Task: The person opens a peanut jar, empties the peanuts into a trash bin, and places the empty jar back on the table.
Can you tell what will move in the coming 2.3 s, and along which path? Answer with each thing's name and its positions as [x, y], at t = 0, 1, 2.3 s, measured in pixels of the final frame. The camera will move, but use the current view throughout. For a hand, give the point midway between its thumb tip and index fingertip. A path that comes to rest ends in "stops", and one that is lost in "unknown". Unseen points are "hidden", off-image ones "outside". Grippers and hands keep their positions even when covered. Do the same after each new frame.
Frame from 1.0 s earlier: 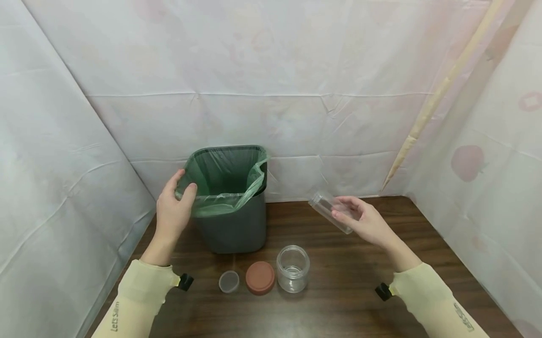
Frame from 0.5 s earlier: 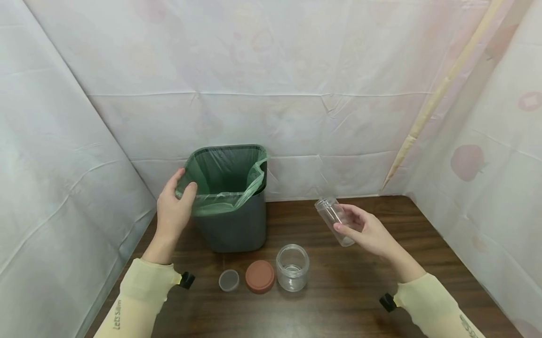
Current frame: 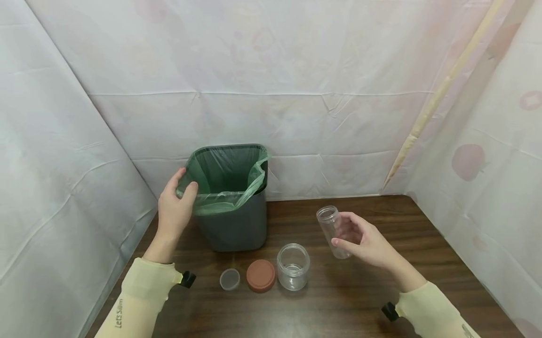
small clear plastic jar: [335, 233] [327, 251] [331, 263]
right hand: [334, 233] [327, 254] [329, 266]

